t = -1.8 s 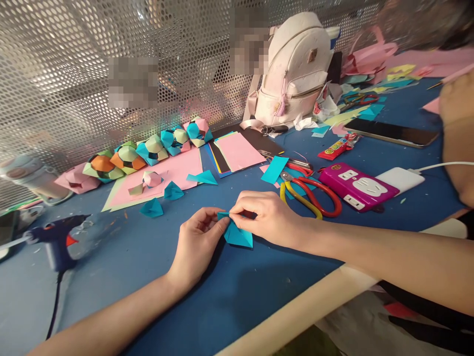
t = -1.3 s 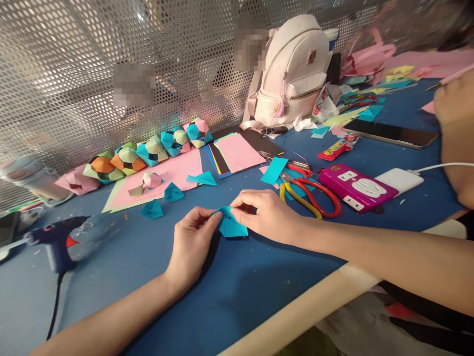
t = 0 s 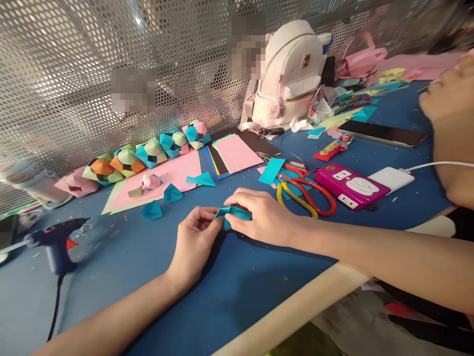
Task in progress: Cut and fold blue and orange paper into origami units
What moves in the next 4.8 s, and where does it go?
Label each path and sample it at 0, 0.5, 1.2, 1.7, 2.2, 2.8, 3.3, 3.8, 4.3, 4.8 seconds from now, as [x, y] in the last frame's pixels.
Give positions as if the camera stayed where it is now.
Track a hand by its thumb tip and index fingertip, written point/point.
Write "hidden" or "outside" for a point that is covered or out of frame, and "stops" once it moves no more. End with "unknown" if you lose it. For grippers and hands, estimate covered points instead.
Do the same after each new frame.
blue folded paper unit: [231, 216] [224, 207] [229, 212] [225, 213] [227, 212] [224, 212] [225, 218] [225, 223] stops
left hand: [225, 215]/[219, 223] [224, 213]/[216, 221] [224, 214]/[225, 216] [223, 214]/[222, 217] [219, 213]/[227, 224] [226, 214]/[223, 221] [228, 216]/[227, 219] [229, 216]/[227, 221] [228, 217]/[224, 223] [218, 212]/[229, 212]
right hand: [230, 213]/[229, 213] [230, 210]/[247, 214] [234, 217]/[246, 220] [229, 218]/[239, 221] [232, 216]/[241, 220] [228, 217]/[240, 217] [232, 209]/[239, 215] [232, 210]/[234, 218] [228, 216]/[231, 220] [228, 210]/[230, 214]

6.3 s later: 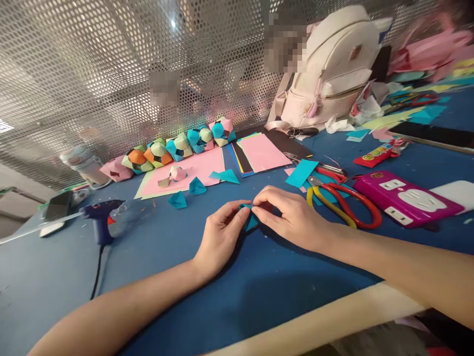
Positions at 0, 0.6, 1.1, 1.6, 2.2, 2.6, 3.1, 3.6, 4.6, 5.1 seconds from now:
left hand: [249, 209]/[254, 205] [243, 207]/[248, 203] [246, 208]/[251, 205] [250, 208]/[254, 209] [253, 214]/[256, 210] [242, 206]/[243, 204] [246, 206]/[246, 205] [252, 212]/[251, 213] [247, 208]/[244, 210] [249, 213]/[248, 210]
right hand: [254, 208]/[258, 213] [255, 206]/[258, 212] [258, 206]/[255, 210] [261, 204]/[257, 212] [262, 207]/[260, 217] [257, 207]/[256, 209] [256, 202]/[261, 210] [263, 205]/[265, 216] [257, 205]/[266, 215] [254, 212]/[257, 216]

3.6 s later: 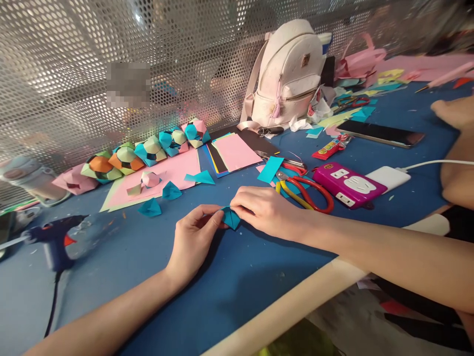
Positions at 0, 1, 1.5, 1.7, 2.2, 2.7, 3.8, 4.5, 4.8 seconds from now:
blue folded paper unit: [231, 218] [225, 212] [222, 215] [222, 216] [222, 214] [224, 216] [227, 222] [222, 219] [222, 220]
left hand: [225, 212]/[226, 213] [220, 209]/[219, 211] [223, 213]/[222, 211] [225, 213]/[220, 213] [226, 212]/[221, 209] [219, 209]/[221, 221] [226, 215]/[223, 219] [219, 216]/[215, 220] [219, 217]/[212, 217]
right hand: [235, 204]/[238, 215] [230, 205]/[239, 214] [227, 213]/[231, 216] [229, 211]/[237, 219] [230, 209]/[237, 216] [231, 209]/[240, 215] [232, 211]/[238, 220] [228, 217]/[239, 219] [229, 217]/[245, 219]

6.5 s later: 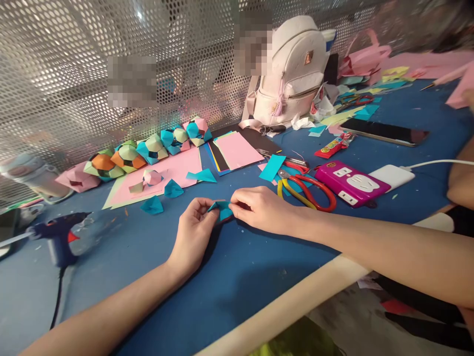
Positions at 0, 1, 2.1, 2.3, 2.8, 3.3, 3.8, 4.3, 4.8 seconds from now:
blue folded paper unit: [223, 211] [218, 208] [222, 212] [223, 209] [224, 211] [224, 215] [224, 217] [227, 223] [227, 222]
left hand: [221, 205]/[218, 206] [227, 208]/[223, 202] [223, 208]/[229, 203] [226, 210]/[229, 204] [220, 203]/[226, 214] [217, 203]/[217, 221] [219, 205]/[222, 214] [221, 210]/[221, 216] [225, 208]/[224, 204]
right hand: [233, 205]/[240, 213] [233, 206]/[242, 215] [228, 213]/[235, 216] [232, 211]/[239, 213] [226, 203]/[226, 209] [227, 204]/[230, 213] [228, 205]/[235, 216] [230, 211]/[238, 221] [231, 209]/[239, 219]

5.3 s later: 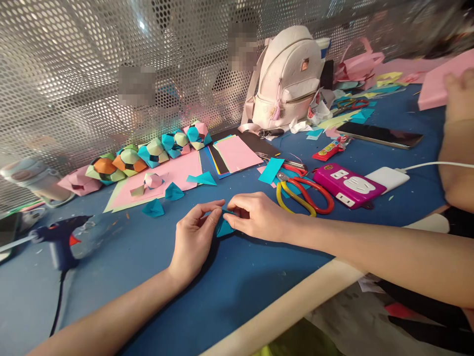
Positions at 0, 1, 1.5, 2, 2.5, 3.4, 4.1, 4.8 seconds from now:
blue folded paper unit: [224, 223] [227, 213] [226, 212] [225, 218] [223, 218] [225, 214] [224, 217] [225, 210]
left hand: [222, 210]/[224, 211] [223, 211]/[216, 216] [221, 209]/[223, 210] [226, 213]/[226, 211] [225, 214]/[223, 214] [228, 212]/[225, 204] [225, 218]/[225, 210] [175, 188]/[183, 184]
right hand: [227, 214]/[239, 221] [234, 211]/[244, 213] [230, 212]/[238, 214] [233, 213]/[239, 216] [233, 214]/[244, 218] [234, 213]/[244, 218] [232, 215]/[241, 221] [233, 207]/[246, 211]

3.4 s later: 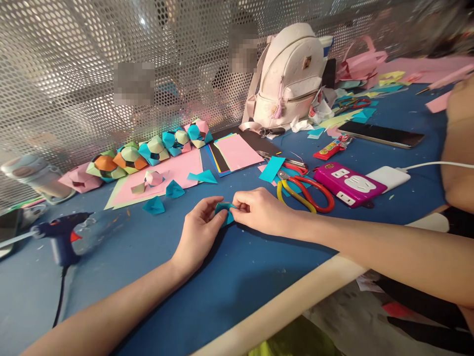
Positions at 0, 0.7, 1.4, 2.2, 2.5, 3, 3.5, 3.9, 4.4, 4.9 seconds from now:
blue folded paper unit: [226, 212] [225, 214] [226, 208] [227, 207] [226, 208] [223, 206] [176, 205] [165, 228] [161, 226] [145, 224]
blue folded paper unit: [154, 206] [154, 206] [155, 208] [156, 210] [154, 211] [138, 215] [137, 215] [149, 218] [150, 218] [132, 223]
blue folded paper unit: [175, 190] [175, 190] [175, 190] [175, 190] [175, 190] [175, 190] [175, 190] [175, 190] [174, 193] [149, 218]
left hand: [228, 209]/[226, 201] [226, 215]/[226, 207] [176, 185]/[183, 181] [153, 208]/[149, 202] [149, 215]/[151, 204] [133, 221]/[133, 211] [132, 223]/[134, 211] [138, 225]/[147, 216] [154, 225]/[155, 227] [126, 223]/[126, 212]
right hand: [235, 211]/[244, 215] [232, 213]/[241, 219] [233, 204]/[247, 209] [234, 204]/[246, 207] [233, 206]/[240, 209] [232, 206]/[234, 209] [188, 205]/[185, 207] [174, 216]/[174, 221] [171, 199]/[173, 191] [158, 230]/[163, 220]

